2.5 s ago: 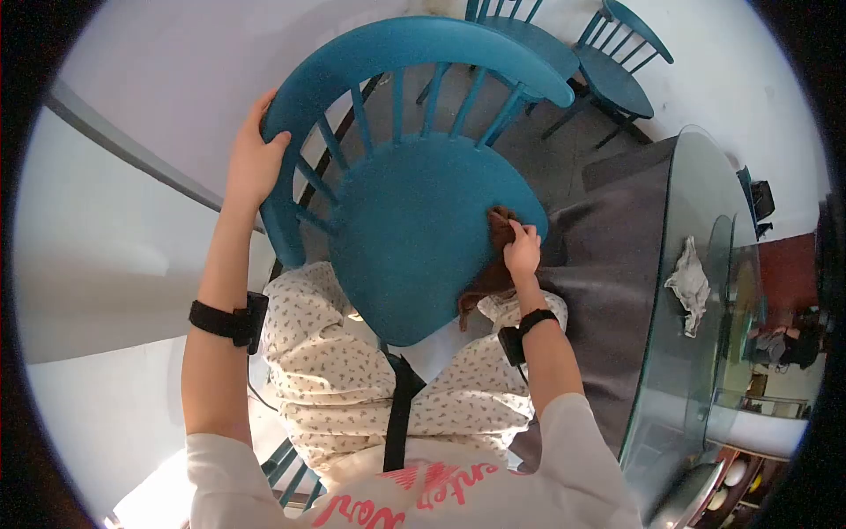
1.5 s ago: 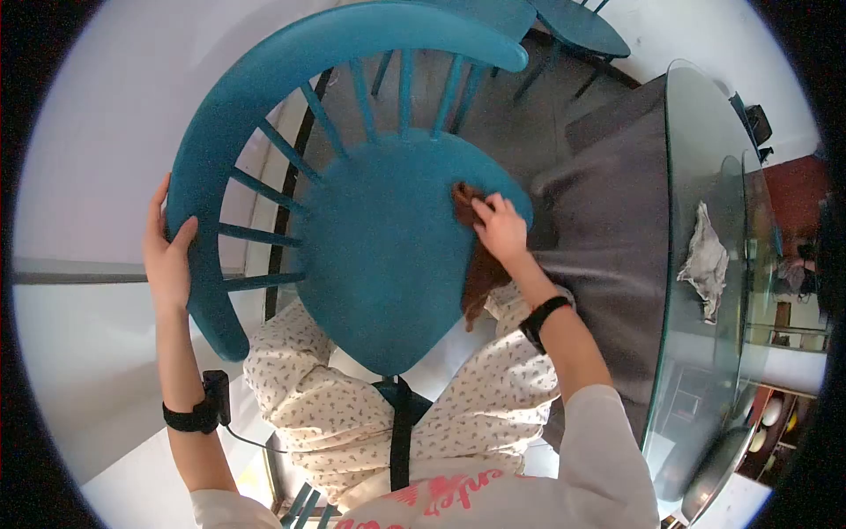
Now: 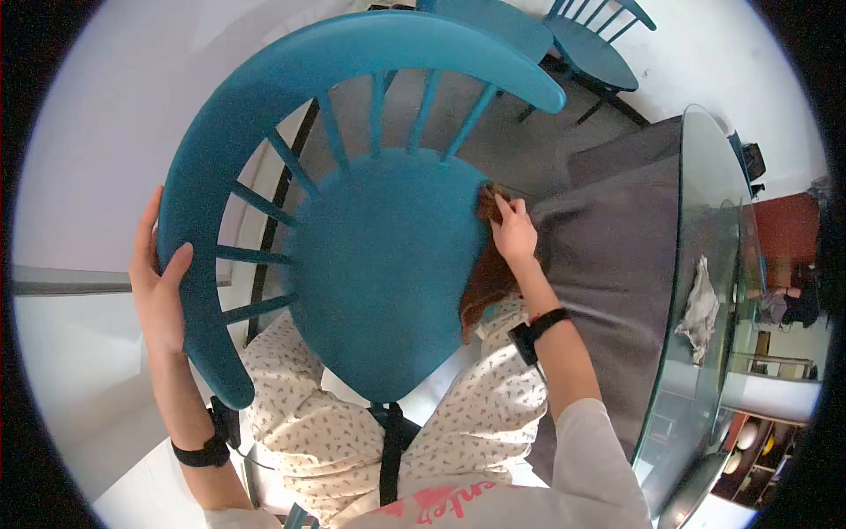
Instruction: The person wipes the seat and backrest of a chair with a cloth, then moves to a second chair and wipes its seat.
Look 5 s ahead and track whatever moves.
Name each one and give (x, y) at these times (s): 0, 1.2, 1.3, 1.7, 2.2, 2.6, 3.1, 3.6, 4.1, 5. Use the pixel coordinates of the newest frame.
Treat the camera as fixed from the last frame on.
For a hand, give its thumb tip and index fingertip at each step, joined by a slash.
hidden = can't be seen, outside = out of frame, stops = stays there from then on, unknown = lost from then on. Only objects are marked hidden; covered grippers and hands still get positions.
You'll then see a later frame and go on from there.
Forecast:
brown cleaning cloth: (488, 264) (447, 226) (446, 227) (442, 233) (433, 238) (427, 223) (422, 243) (423, 221) (421, 249) (422, 245)
right hand: (494, 225)/(499, 196) (422, 191)/(429, 167) (422, 178)/(432, 158) (420, 200)/(430, 179) (407, 211)/(408, 185) (397, 178)/(404, 157) (405, 258)/(404, 229) (395, 177)/(398, 151) (401, 258)/(402, 233) (394, 222)/(400, 196)

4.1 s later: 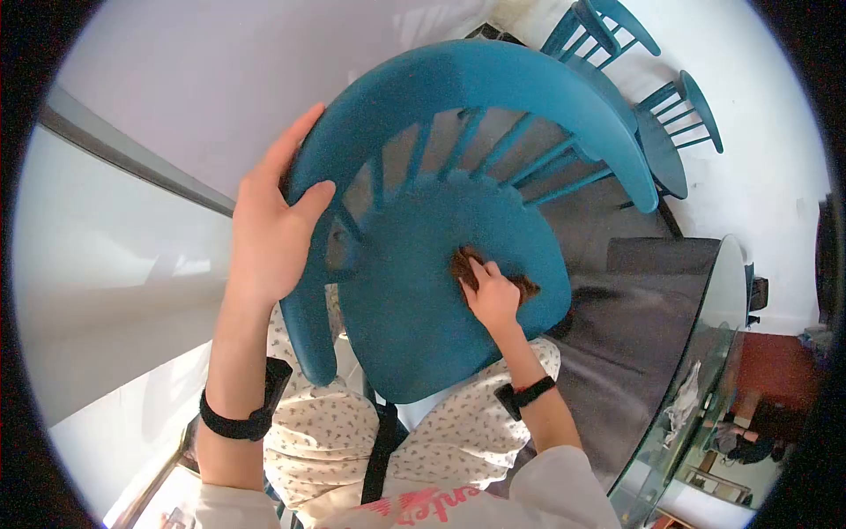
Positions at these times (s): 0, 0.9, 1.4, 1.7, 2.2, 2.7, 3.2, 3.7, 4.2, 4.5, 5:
brown cleaning cloth: (486, 275) (485, 271) (484, 249) (482, 250) (495, 267) (484, 280) (471, 256) (464, 254) (517, 280) (547, 287) (510, 251)
right hand: (465, 276)/(475, 254) (468, 240)/(481, 218) (478, 190)/(493, 181) (477, 204)/(493, 189) (500, 209)/(516, 201) (471, 257)/(491, 234) (460, 219)/(461, 196) (466, 221)/(469, 199) (541, 257)/(543, 237) (569, 260)/(578, 247) (508, 211)/(510, 194)

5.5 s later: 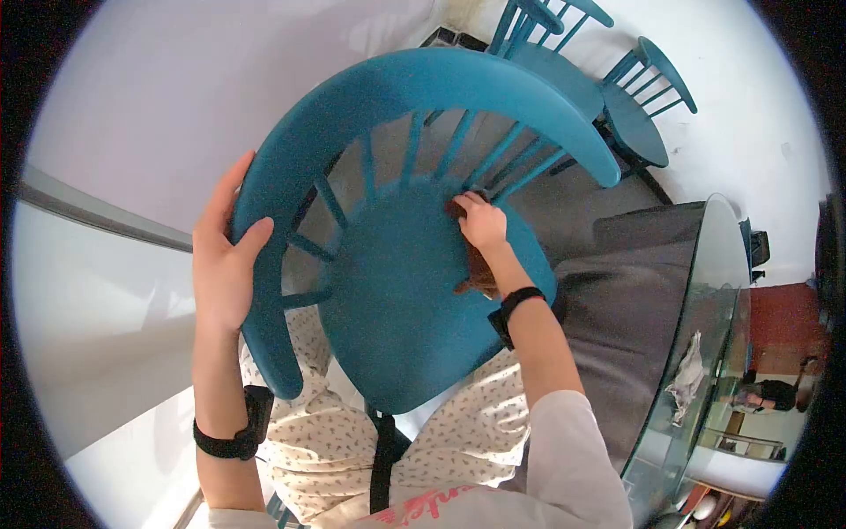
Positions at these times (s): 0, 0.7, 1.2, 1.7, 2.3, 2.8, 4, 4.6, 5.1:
brown cleaning cloth: (476, 251) (495, 247) (478, 242) (470, 251) (447, 231) (521, 270) (443, 221) (436, 221) (428, 254)
right hand: (465, 219)/(459, 200) (492, 211)/(513, 197) (470, 212)/(481, 193) (459, 222)/(465, 206) (437, 193)/(447, 174) (541, 246)/(544, 227) (420, 208)/(419, 186) (414, 198)/(414, 174) (405, 262)/(399, 236)

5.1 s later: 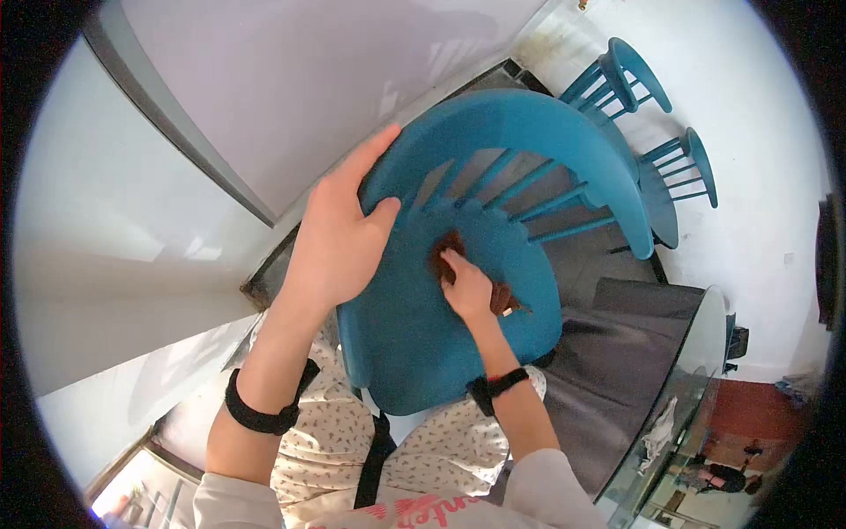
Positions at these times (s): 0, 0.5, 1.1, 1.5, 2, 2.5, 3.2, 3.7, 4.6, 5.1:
brown cleaning cloth: (471, 275) (457, 252) (445, 249) (445, 278) (437, 262) (425, 260) (434, 288) (426, 281) (402, 284) (393, 304)
right hand: (447, 276)/(449, 251) (439, 219)/(442, 202) (437, 213)/(444, 201) (419, 275)/(415, 254) (412, 217)/(416, 200) (410, 216)/(406, 204) (406, 288)/(402, 262) (401, 273)/(403, 245) (391, 254)/(396, 236) (375, 268)/(378, 256)

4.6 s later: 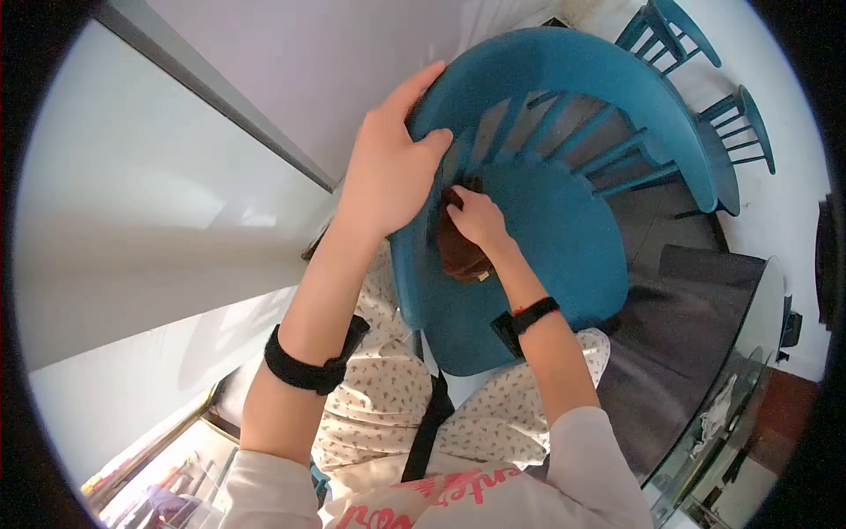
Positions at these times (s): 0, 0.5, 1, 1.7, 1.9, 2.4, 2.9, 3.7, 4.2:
brown cleaning cloth: (463, 238) (454, 260) (464, 274) (445, 303) (450, 317) (467, 346) (504, 341) (593, 307) (626, 272)
left hand: (442, 135)/(438, 72) (444, 132)/(442, 70) (455, 130)/(452, 70) (442, 121)/(445, 64) (437, 107)/(436, 50) (407, 99)/(405, 43) (396, 103)/(396, 46) (394, 126)/(389, 51) (380, 127)/(372, 57)
right hand: (450, 207)/(454, 190) (434, 222)/(437, 210) (445, 266)/(453, 249) (401, 312)/(403, 312) (419, 342)/(419, 342) (449, 370)/(448, 358) (484, 350)/(533, 339) (620, 303)/(608, 302) (627, 262)/(641, 262)

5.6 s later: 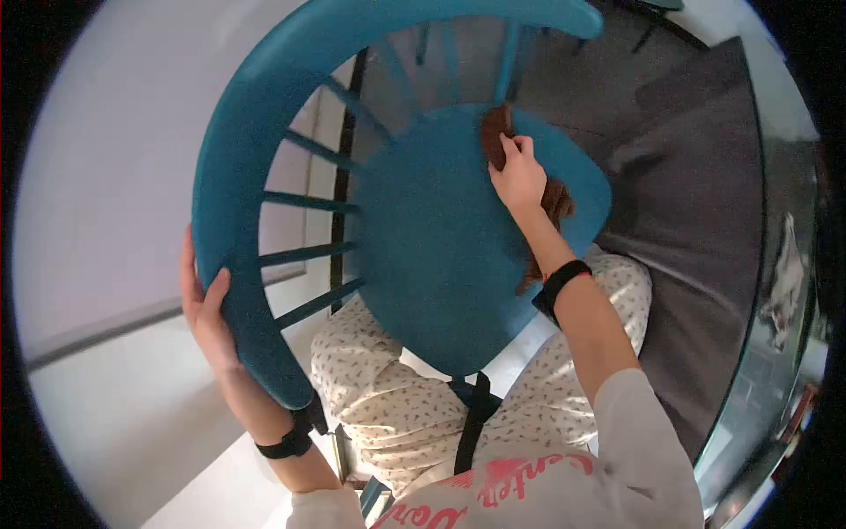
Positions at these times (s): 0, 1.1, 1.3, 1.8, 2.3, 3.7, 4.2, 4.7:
brown cleaning cloth: (529, 193) (498, 246) (468, 294) (488, 327) (488, 336) (484, 353) stops
left hand: (224, 269)/(193, 229) (236, 270)/(209, 228) (228, 273)/(199, 232) (254, 229)/(229, 191) (247, 244)/(222, 198) (436, 472)/(428, 461) (456, 482)/(450, 475) (475, 490)/(472, 483)
right hand: (494, 164)/(507, 135) (502, 232)/(503, 198) (470, 293)/(465, 261) (488, 319)/(485, 292) (487, 328)/(486, 301) (593, 350)/(591, 330) (586, 355)/(581, 338) (557, 307)/(550, 291)

